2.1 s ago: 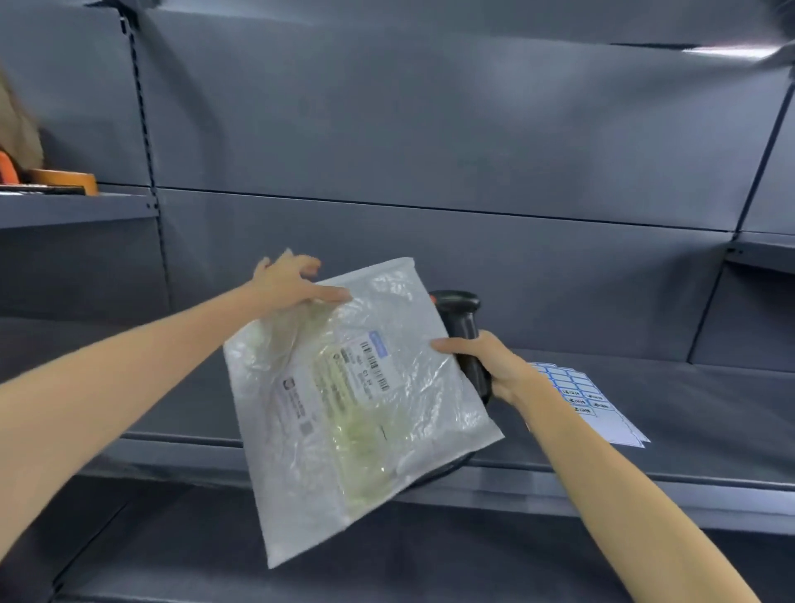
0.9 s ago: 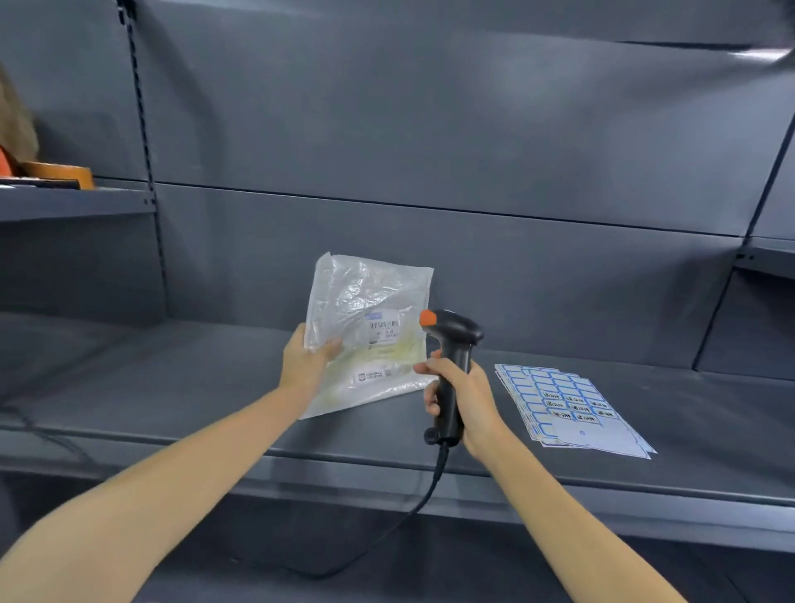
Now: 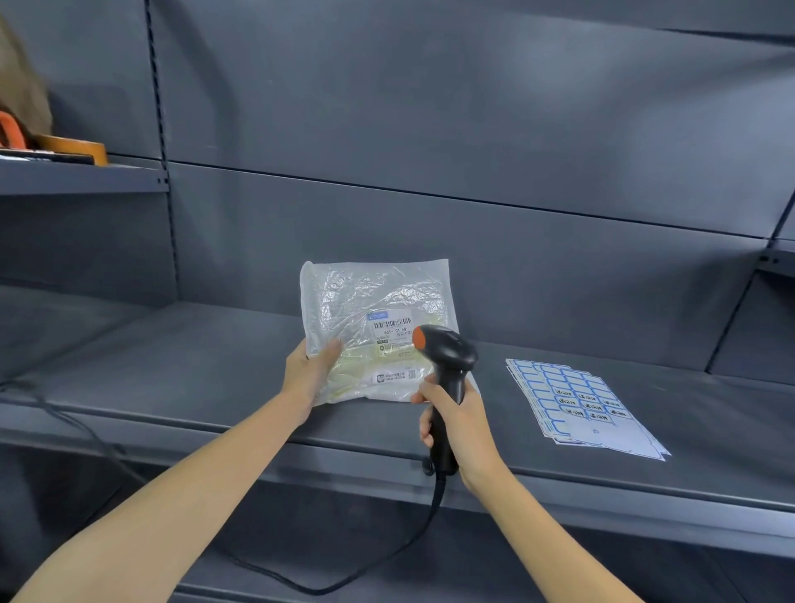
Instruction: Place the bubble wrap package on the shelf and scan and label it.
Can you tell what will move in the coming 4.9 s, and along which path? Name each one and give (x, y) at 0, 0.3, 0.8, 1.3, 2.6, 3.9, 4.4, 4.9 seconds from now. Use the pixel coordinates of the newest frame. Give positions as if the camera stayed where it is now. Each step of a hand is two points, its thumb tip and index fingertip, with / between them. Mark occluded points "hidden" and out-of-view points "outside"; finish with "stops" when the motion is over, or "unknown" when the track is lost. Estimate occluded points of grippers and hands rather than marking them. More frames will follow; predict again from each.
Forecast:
large translucent bubble wrap package: (376, 329) (378, 332) (377, 328) (354, 375) (328, 405) stops
black and orange barcode scanner: (446, 385) (507, 374) (496, 376) (495, 386) stops
sheet of blue-bordered labels: (586, 407) (586, 407) (586, 407) (586, 407) (487, 323) (385, 367) (363, 368) (283, 345)
small blue-bordered sticker: hidden hidden hidden hidden (491, 342) (395, 368) (401, 353) (381, 370)
small blue-bordered sticker: hidden hidden hidden hidden (463, 344) (368, 379) (339, 369) (256, 354)
left hand: (340, 338)/(337, 332) (337, 340)/(332, 334) (331, 339)/(327, 336) (303, 348)/(281, 360) (345, 325)/(325, 327) (386, 353)/(392, 342) (355, 345)/(352, 338) (269, 325)/(261, 314)
right hand: (417, 384)/(424, 383) (483, 357)/(489, 370) (473, 381)/(508, 380) (605, 403)/(621, 400) (523, 355)/(526, 341) (404, 372)/(406, 360) (413, 355)/(412, 355) (388, 365)/(392, 369)

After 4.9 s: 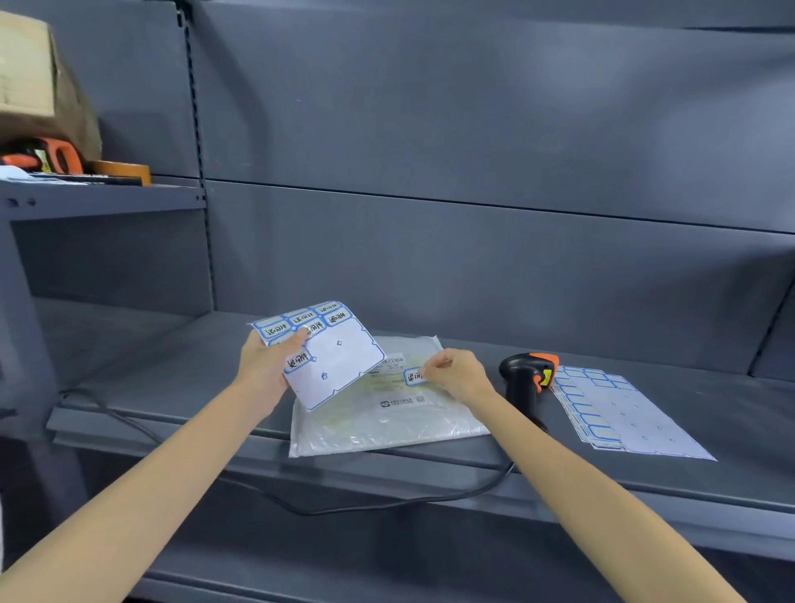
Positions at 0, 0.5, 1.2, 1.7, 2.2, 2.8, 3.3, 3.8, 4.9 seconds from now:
large translucent bubble wrap package: (383, 404) (383, 404) (383, 404) (388, 396) (378, 389) (435, 359) outside outside outside
sheet of blue-bordered labels: (323, 352) (319, 357) (413, 341) (618, 381) (600, 408) (612, 412) stops
small blue-bordered sticker: (415, 375) hidden hidden (413, 381) (404, 382) (456, 337) outside outside outside
small blue-bordered sticker: (296, 361) (293, 365) (386, 349) (592, 389) (592, 414) stops
left hand: (307, 333)/(299, 323) (302, 339)/(292, 327) (401, 322)/(387, 309) (347, 370)/(313, 375) (324, 364)/(313, 367) (365, 318)/(355, 319) (641, 391)/(631, 379) outside outside
right hand: (421, 370)/(426, 374) (414, 390)/(406, 395) (436, 322)/(432, 320) (640, 379)/(643, 386) (619, 403)/(628, 382) (678, 399)/(687, 367) outside outside outside

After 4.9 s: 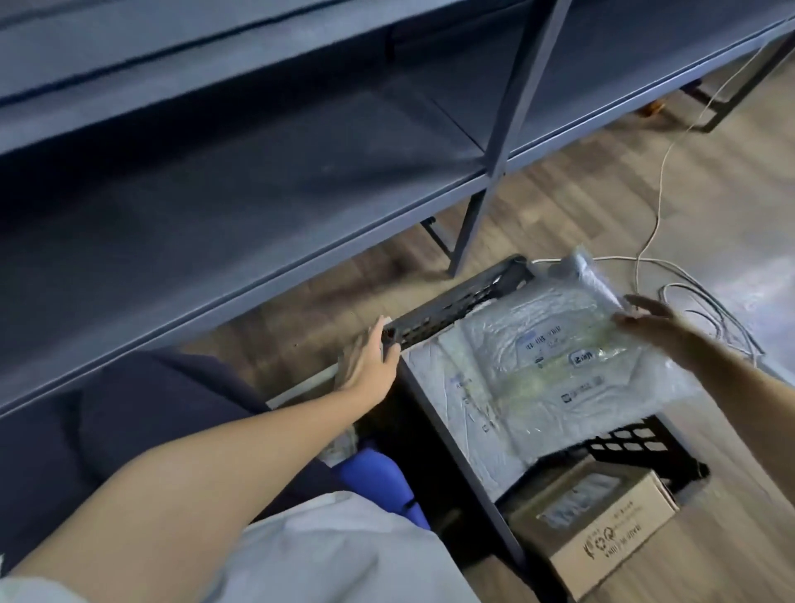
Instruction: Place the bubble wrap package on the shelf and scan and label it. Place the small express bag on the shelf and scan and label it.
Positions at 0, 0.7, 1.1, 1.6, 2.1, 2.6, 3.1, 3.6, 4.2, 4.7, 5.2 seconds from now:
large translucent bubble wrap package: (565, 361) (489, 387) (486, 402) hidden hidden hidden hidden hidden hidden hidden hidden
small blue-bordered sticker: (581, 357) (514, 381) hidden hidden hidden hidden hidden hidden hidden hidden hidden
left hand: (396, 341)/(381, 312) (378, 330)/(369, 297) (340, 315)/(329, 278) (77, 309)/(48, 276) outside outside outside outside outside outside unknown
right hand: (614, 321)/(618, 303) (527, 359)/(538, 337) (490, 311)/(487, 294) (231, 240)/(232, 221) outside outside outside outside outside unknown

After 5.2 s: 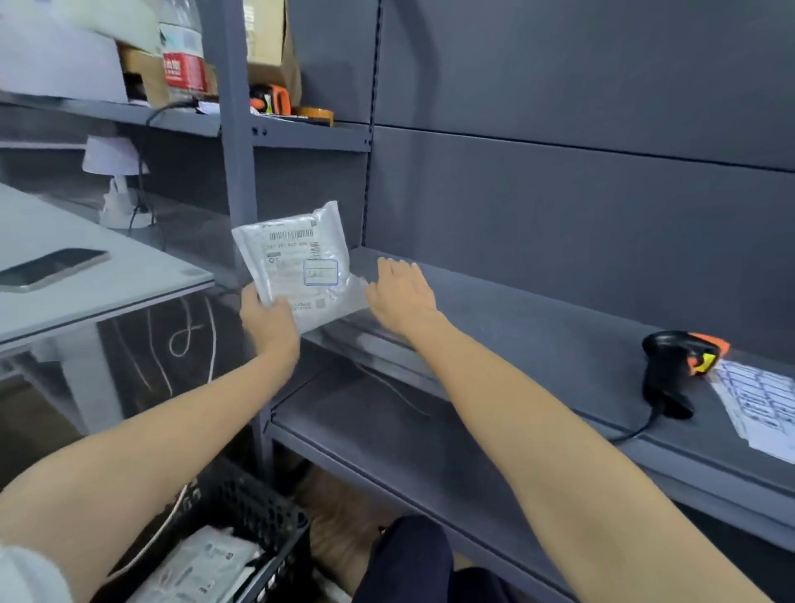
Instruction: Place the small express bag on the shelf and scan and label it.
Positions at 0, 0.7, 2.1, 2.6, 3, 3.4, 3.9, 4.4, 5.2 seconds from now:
black and orange barcode scanner: (672, 368) (672, 368) (643, 345) (680, 338) (716, 351) (685, 355) stops
sheet of blue-bordered labels: (764, 404) (764, 404) (764, 404) (764, 404) (764, 404) (764, 404) (764, 404) (764, 404) (612, 298)
small white express bag: (299, 267) (570, 283) (591, 296) (596, 297) (592, 295) (589, 291) (563, 312) (561, 325) (573, 324)
small blue-bordered sticker: (767, 421) (767, 421) (767, 421) (767, 421) (767, 421) (767, 421) (767, 421) (767, 421) (585, 309)
left hand: (275, 304)/(271, 281) (525, 305)/(531, 283) (548, 326)/(562, 310) (547, 326)/(564, 308) (544, 322)/(550, 303) (542, 319)/(546, 300) (511, 311)/(510, 300) (539, 334)/(517, 319) (596, 275)/(601, 280)
right hand: (379, 282)/(383, 268) (656, 344)/(685, 337) (600, 358)/(603, 351) (625, 349)/(633, 349) (674, 359)/(700, 363) (650, 361)/(692, 366) (771, 398)/(769, 399) outside (642, 306)/(647, 297)

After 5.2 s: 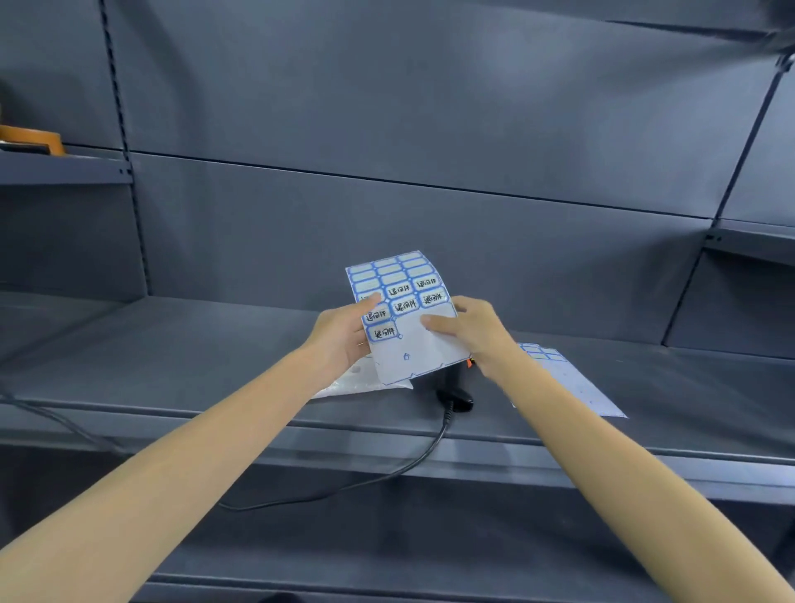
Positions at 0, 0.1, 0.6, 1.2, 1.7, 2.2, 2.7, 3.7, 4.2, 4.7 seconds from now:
sheet of blue-bordered labels: (405, 316) (401, 334) (386, 348) (387, 340) (371, 331) (268, 305) (270, 313) (388, 275) (553, 368) (540, 376)
small white express bag: (358, 379) (358, 379) (358, 379) (358, 379) (358, 379) (358, 379) (358, 379) (358, 379) (360, 362) (353, 341)
small blue-bordered sticker: (383, 332) (375, 335) (375, 343) (379, 353) (361, 354) (369, 345) (368, 354) (363, 352) (366, 354) (367, 336)
left hand: (382, 301)/(390, 303) (376, 320)/(381, 312) (377, 325)/(377, 319) (367, 328)/(374, 322) (338, 319)/(345, 316) (242, 303)/(238, 288) (245, 309)/(241, 294) (361, 264)/(365, 248) (351, 358)/(309, 355) (350, 337)/(335, 334)
right hand: (422, 322)/(426, 313) (416, 324)/(423, 313) (384, 345)/(389, 326) (387, 348)/(390, 338) (376, 351)/(379, 354) (380, 342)/(387, 339) (383, 349)/(376, 343) (418, 266)/(413, 276) (575, 361)/(580, 374) (554, 364)/(576, 353)

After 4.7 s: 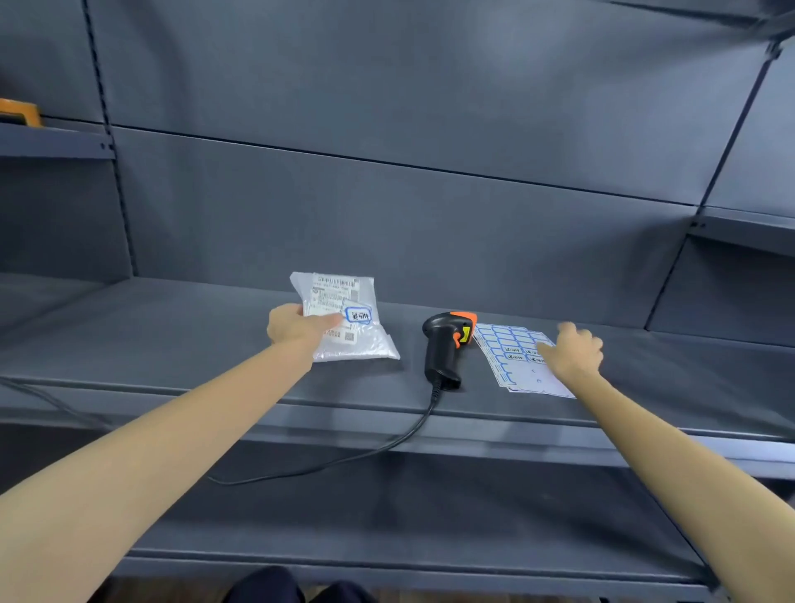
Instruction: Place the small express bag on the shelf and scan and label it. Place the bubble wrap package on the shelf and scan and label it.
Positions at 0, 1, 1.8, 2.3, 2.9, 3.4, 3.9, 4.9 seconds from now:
small white express bag: (343, 318) (646, 367) outside outside outside outside outside hidden
small blue-bordered sticker: (358, 315) (668, 364) outside outside outside outside outside hidden
left hand: (341, 317)/(326, 314) (580, 371)/(562, 345) outside outside outside (556, 592)/(547, 545) (362, 506)/(354, 469) outside
right hand: (540, 345)/(562, 334) (670, 343)/(655, 363) outside outside outside outside (420, 523)/(433, 495) outside

